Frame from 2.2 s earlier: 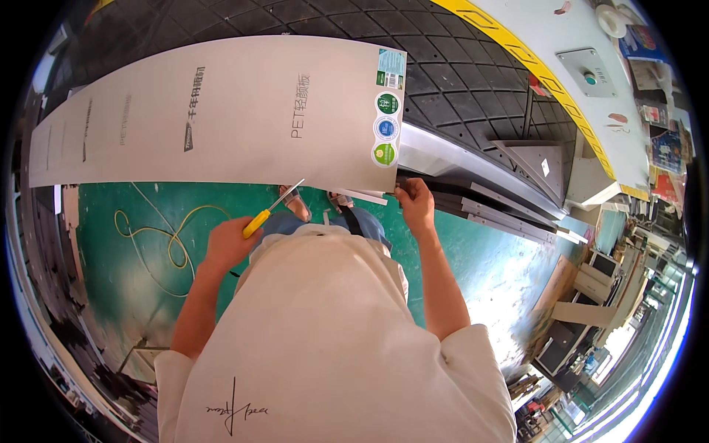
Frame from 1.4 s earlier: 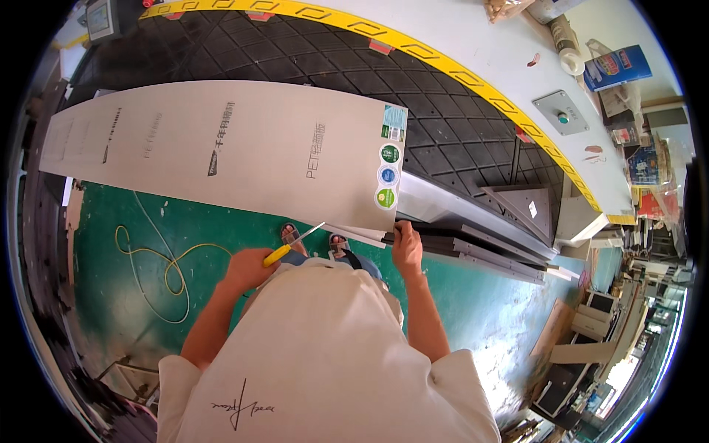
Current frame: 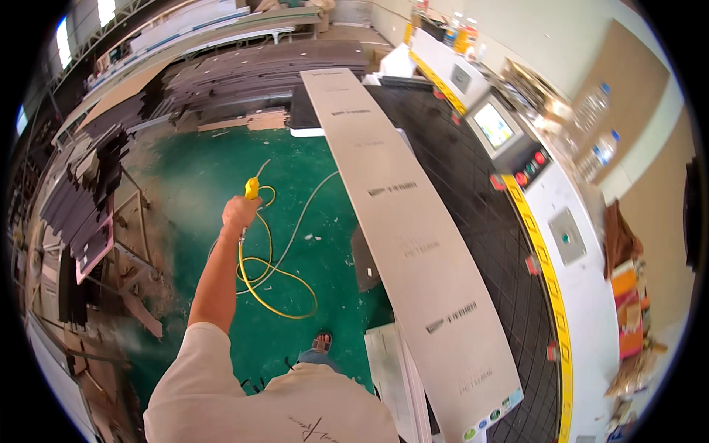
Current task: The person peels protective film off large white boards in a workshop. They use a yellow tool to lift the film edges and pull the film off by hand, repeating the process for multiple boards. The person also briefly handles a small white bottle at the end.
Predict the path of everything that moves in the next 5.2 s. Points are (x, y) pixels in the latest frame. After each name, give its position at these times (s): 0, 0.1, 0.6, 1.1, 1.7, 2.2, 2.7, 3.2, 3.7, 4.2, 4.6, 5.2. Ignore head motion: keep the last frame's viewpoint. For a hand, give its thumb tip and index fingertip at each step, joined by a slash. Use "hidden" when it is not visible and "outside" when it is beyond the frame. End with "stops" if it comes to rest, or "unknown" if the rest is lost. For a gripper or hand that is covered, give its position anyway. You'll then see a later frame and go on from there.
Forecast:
long white PET board: (397, 205) (397, 205) (397, 205) (371, 176) (370, 165) (356, 146) (353, 135) (364, 127) (374, 124) (385, 152) stops
yellow air blow gun: (253, 189) (236, 175) (299, 180) (327, 161) (324, 150) (312, 136) (323, 134) (333, 116) (369, 89) (365, 113) (367, 111) (373, 121)
small dark metal scraper: hidden hidden hidden (399, 378) (360, 298) (359, 287) (357, 276) (355, 266) (348, 207) (422, 117) (473, 58) hidden
left hand: (259, 198)/(248, 211) (244, 183)/(235, 197) (310, 185)/(309, 192) (336, 169)/(331, 175) (330, 161)/(330, 165) (322, 143)/(320, 149) (325, 144)/(315, 150) (335, 125)/(333, 128) (375, 101)/(374, 104) (369, 127)/(367, 129) (370, 125)/(369, 127) (367, 131)/(359, 133)
right hand: outside outside (429, 409)/(435, 413) (417, 374)/(405, 371) (385, 301)/(375, 297) (394, 355)/(389, 360) (403, 356)/(394, 362) (383, 266)/(369, 264) (365, 199)/(359, 209) (417, 125)/(420, 123) (472, 62)/(474, 60) (469, 58)/(475, 60)

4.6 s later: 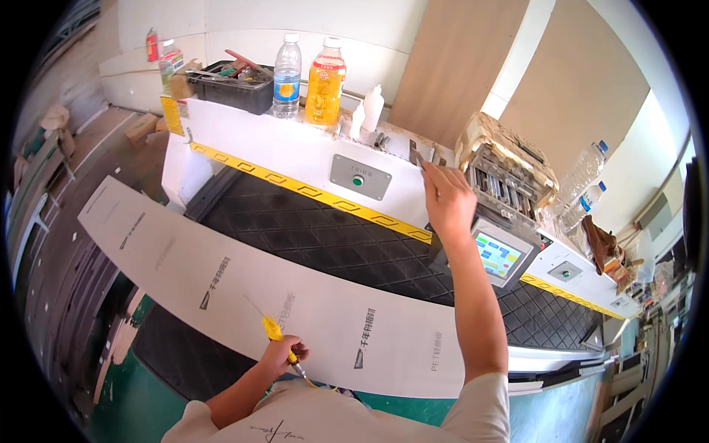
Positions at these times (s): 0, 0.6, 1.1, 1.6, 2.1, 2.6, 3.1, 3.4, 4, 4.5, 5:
yellow air blow gun: (273, 330) (270, 312) (267, 310) (270, 315) stops
small white glue bottle: (357, 121) (359, 119) (410, 286) (447, 420) outside (446, 427) (455, 417) (459, 413) (468, 405) stops
left hand: (297, 340)/(298, 343) (283, 333)/(273, 338) (271, 331)/(257, 336) (425, 371)/(416, 369) (472, 393)/(466, 390) (475, 392)/(472, 392) (473, 392)/(473, 390) (471, 391)/(472, 390) (476, 388)/(472, 388) (478, 385)/(479, 388) (474, 381)/(475, 389)
right hand: (429, 174)/(429, 166) (356, 127)/(370, 126) (402, 298)/(412, 287) (442, 424)/(445, 417) outside/(441, 442) (444, 430)/(447, 427) (452, 418)/(455, 415) (456, 417)/(461, 411) (465, 411)/(471, 404) (471, 411)/(477, 403) (471, 408)/(476, 403)

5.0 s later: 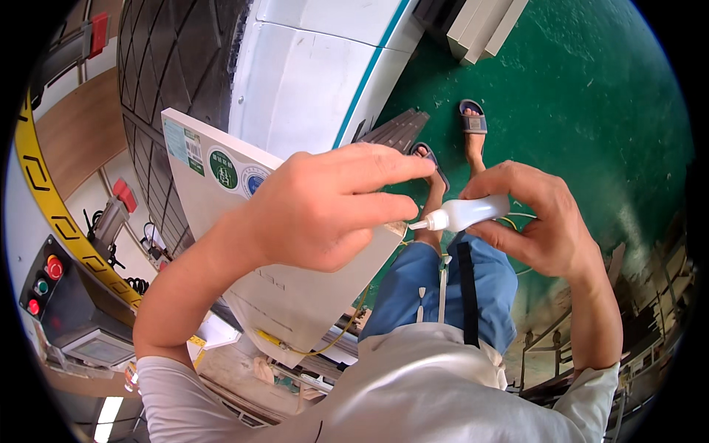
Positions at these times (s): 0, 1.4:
small white glue bottle: (465, 214) (450, 224)
left hand: (353, 209)/(397, 206) (379, 211)/(395, 198)
right hand: (477, 232)/(477, 197) (482, 242)/(453, 203)

